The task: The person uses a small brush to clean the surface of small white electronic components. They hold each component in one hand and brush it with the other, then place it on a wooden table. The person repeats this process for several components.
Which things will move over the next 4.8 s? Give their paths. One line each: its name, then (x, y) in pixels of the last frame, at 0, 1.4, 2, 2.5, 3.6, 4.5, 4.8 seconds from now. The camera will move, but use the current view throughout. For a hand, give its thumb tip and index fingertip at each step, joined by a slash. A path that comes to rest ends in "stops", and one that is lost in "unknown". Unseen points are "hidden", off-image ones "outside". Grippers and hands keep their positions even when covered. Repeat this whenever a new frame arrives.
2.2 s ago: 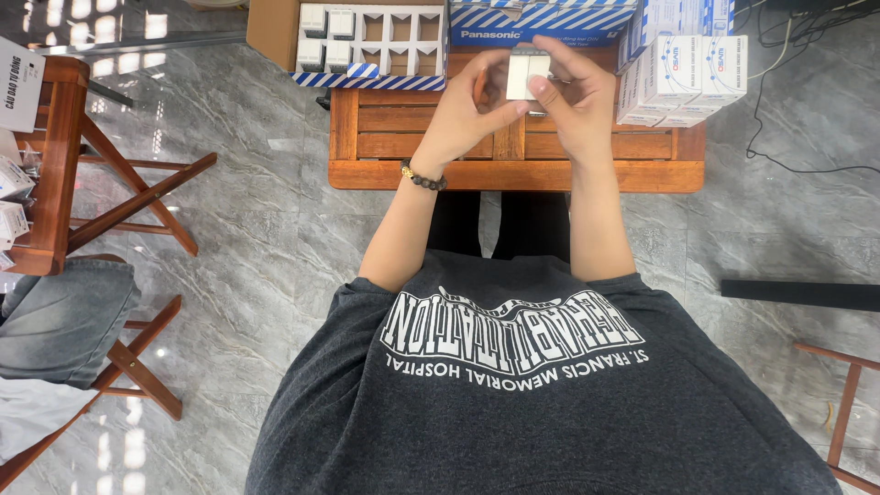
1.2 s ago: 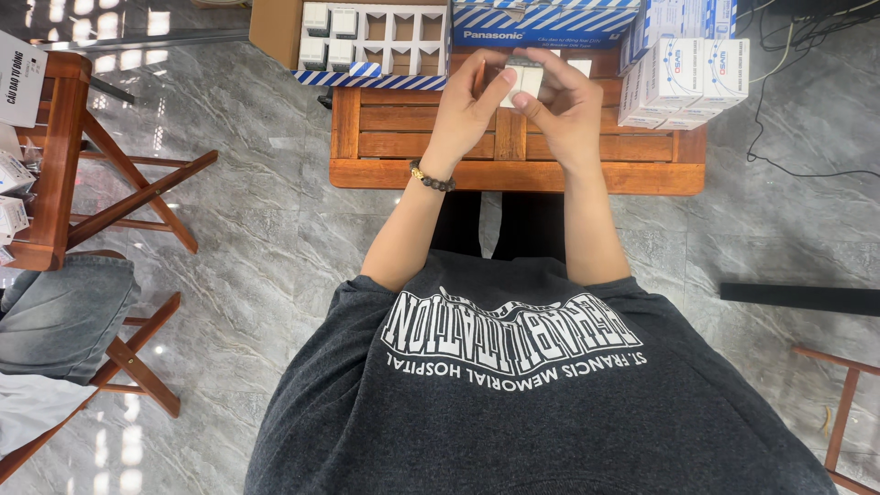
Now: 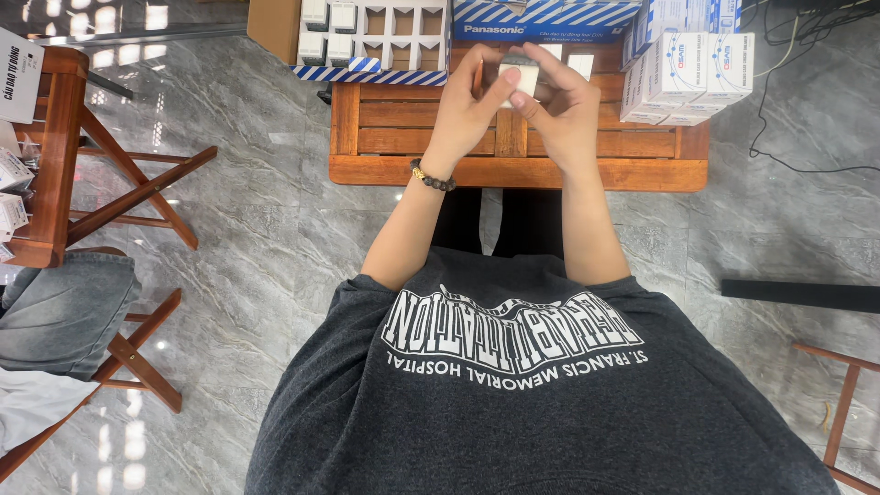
white switch module: (518, 77) (414, 12) hidden hidden (377, 3) stops
white switch module: hidden hidden (549, 85) (549, 85) (549, 85) outside outside
small orange-handled brush: (478, 80) hidden (321, 71) (324, 73) (368, 56) (452, 112) (475, 73)
left hand: (516, 73)/(514, 66) (426, 21)/(402, 27) (376, 12)/(359, 9) (384, 17)/(366, 22) (386, 39)/(391, 37) (466, 103)/(462, 75) (495, 112)/(499, 66)
right hand: (512, 94)/(526, 46) (515, 92)/(537, 47) (532, 109)/(533, 89) (530, 116)/(525, 102) (532, 112)/(566, 66) outside outside

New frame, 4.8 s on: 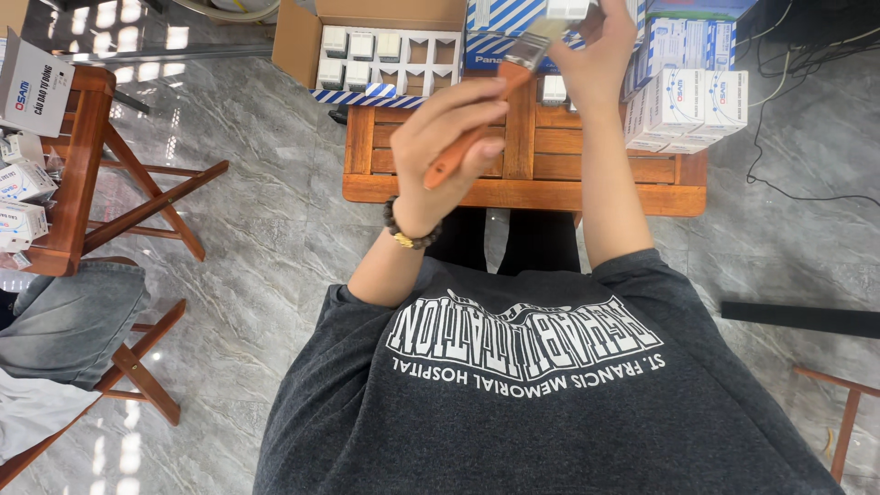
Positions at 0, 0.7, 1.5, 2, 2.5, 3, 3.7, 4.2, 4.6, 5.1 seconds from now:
white switch module: (571, 10) (535, 81) (544, 79) (543, 79) (543, 87) (552, 82) (553, 77) (558, 75) (563, 59) (561, 61)
small orange-handled brush: (484, 113) (509, 132) (495, 132) (536, 126) (471, 74) (470, 76) (480, 73) (472, 77) (490, 111) (509, 117)
left hand: (501, 147)/(505, 106) (535, 103)/(515, 136) (524, 99)/(494, 135) (551, 115)/(537, 131) (483, 66)/(475, 75) (481, 59)/(479, 79) (455, 71)/(478, 73) (480, 76)/(485, 83) (473, 90)/(489, 106) (508, 117)/(509, 121)
right hand: (547, 25)/outside (528, 95)/(549, 50) (518, 94)/(561, 49) (533, 94)/(562, 48) (526, 115)/(538, 64) (536, 112)/(545, 63) (536, 103)/(544, 60) (549, 102)/(545, 61) (573, 81)/(552, 53) (584, 68)/(545, 57)

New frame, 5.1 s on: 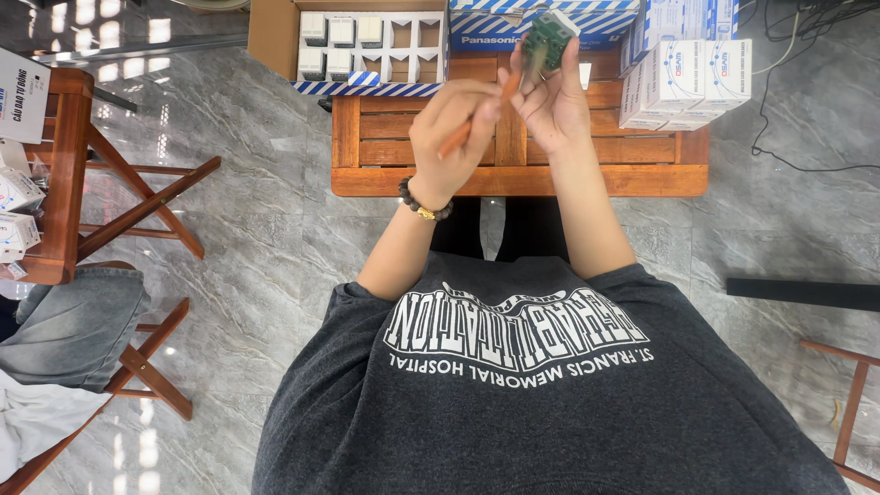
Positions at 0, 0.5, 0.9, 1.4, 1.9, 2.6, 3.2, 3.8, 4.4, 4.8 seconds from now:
white switch module: (550, 39) (548, 33) (544, 34) (543, 39) (532, 44) (514, 57) (513, 59) (517, 63) stops
small orange-handled brush: (492, 104) (489, 100) (499, 111) (482, 95) (486, 101) (475, 94) (470, 95) (474, 88) (476, 104) (487, 106)
left hand: (490, 106)/(493, 109) (508, 88)/(517, 77) (497, 102)/(508, 130) (471, 83)/(487, 96) (477, 99)/(497, 109) (471, 77)/(477, 104) (455, 71)/(473, 91) (466, 75)/(483, 79) (477, 86)/(477, 112) (487, 96)/(498, 94)
right hand: (575, 45)/(534, 35) (571, 26)/(532, 31) (578, 29)/(525, 38) (575, 30)/(520, 34) (553, 32)/(524, 40) (505, 82)/(500, 29) (498, 79)/(515, 31) (499, 85)/(511, 36) (503, 88)/(507, 41) (511, 76)/(511, 38)

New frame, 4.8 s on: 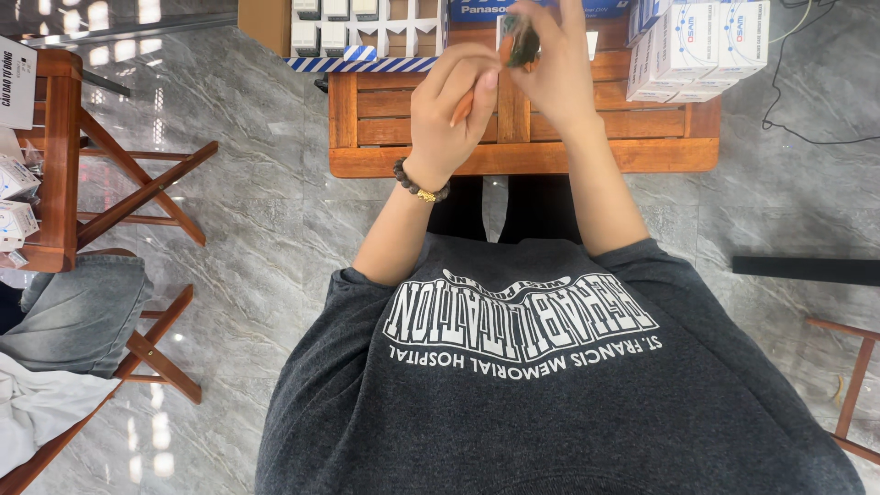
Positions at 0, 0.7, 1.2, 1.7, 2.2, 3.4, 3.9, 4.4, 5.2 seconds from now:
white switch module: (518, 40) (518, 44) (518, 43) (523, 34) (527, 30) (527, 30) (541, 16) (546, 11) (514, 37)
small orange-handled brush: (487, 83) (480, 82) (474, 88) (474, 76) (479, 88) (470, 56) (454, 68) (467, 103) hidden
left hand: (486, 72)/(497, 69) (480, 60)/(477, 86) (469, 59)/(471, 94) (468, 64)/(464, 87) (486, 76)/(489, 95) (467, 50)/(468, 78) (410, 44)/(446, 56) (436, 59)/(473, 89) (502, 12)/(470, 57)
right hand: (512, 51)/(511, 9) (509, 52)/(511, 13) (502, 67)/(512, 12) (499, 55)/(522, 4) (513, 51)/outside (496, 54)/outside (548, 36)/outside (543, 35)/outside (503, 68)/(529, 5)

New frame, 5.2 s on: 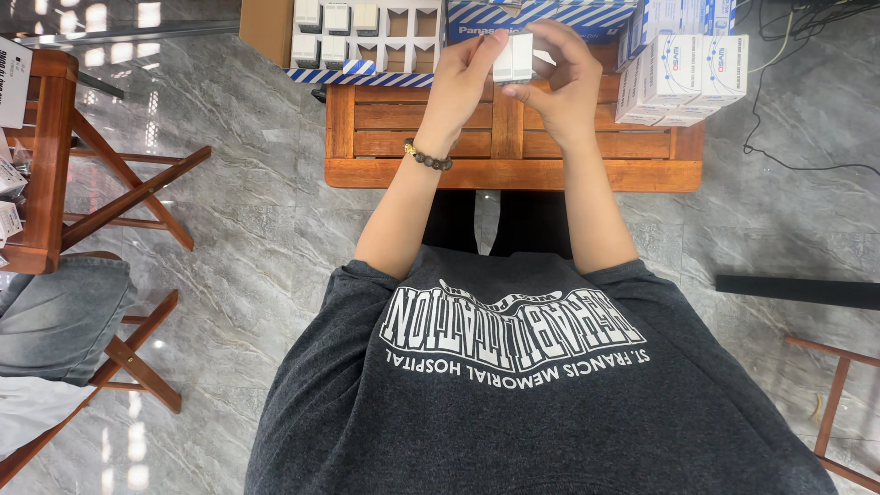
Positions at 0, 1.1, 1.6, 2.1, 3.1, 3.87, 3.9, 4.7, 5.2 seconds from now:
white switch module: (513, 58) (526, 57) (522, 67) (528, 60) (533, 64) (534, 64) (531, 67) (521, 70) (531, 70)
left hand: (502, 33)/(470, 74) (512, 71)/(524, 40) (520, 98)/(521, 36) (526, 90)/(530, 28) (530, 97)/(533, 33) (520, 65)/(536, 30) (514, 53)/(535, 31) (512, 53)/(530, 39) (533, 85)/(535, 35)
right hand: (501, 86)/(528, 29) (510, 84)/(543, 32) (536, 85)/(533, 39) (529, 77)/(544, 33) (533, 78)/(545, 32) (530, 80)/(546, 32) (528, 82)/(544, 33) (519, 81)/(533, 38) (543, 49)/(542, 48)

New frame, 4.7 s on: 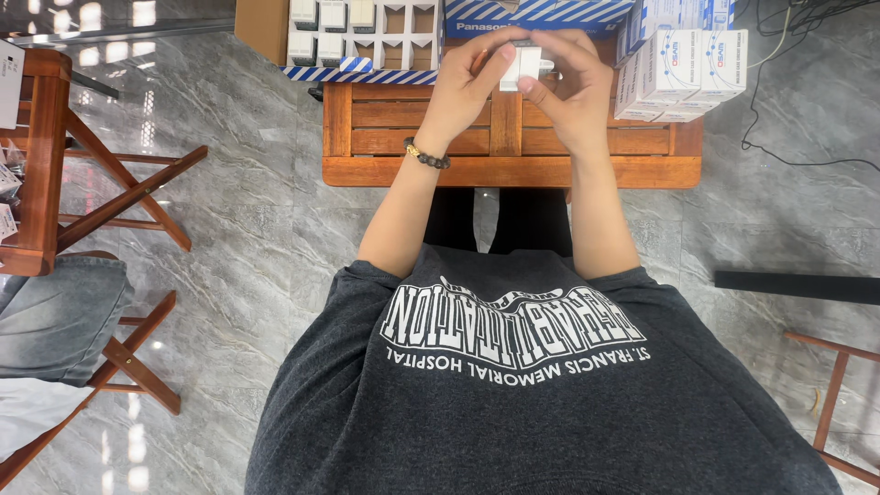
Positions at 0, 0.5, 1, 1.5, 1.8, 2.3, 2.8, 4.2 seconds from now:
white switch module: (520, 67) (529, 67) (521, 53) (540, 47) (539, 49) (539, 51) (532, 50) hidden
small orange-handled brush: hidden hidden hidden (442, 81) (483, 75) (486, 76) (475, 86) (334, 104)
left hand: (510, 49)/(528, 35) (532, 82)/(533, 32) (520, 50)/(519, 18) (438, 38)/(460, 35) (483, 97)/(495, 68) (490, 73)/(499, 75) (481, 59)/(467, 107) (352, 34)/(342, 34)
right hand: (518, 78)/(532, 34) (542, 45)/(541, 45) (505, 86)/(533, 21) (533, 68)/(554, 24) (532, 67)/(545, 26) (535, 68)/(545, 28) (533, 72)/(541, 25) (475, 94)/(481, 69)

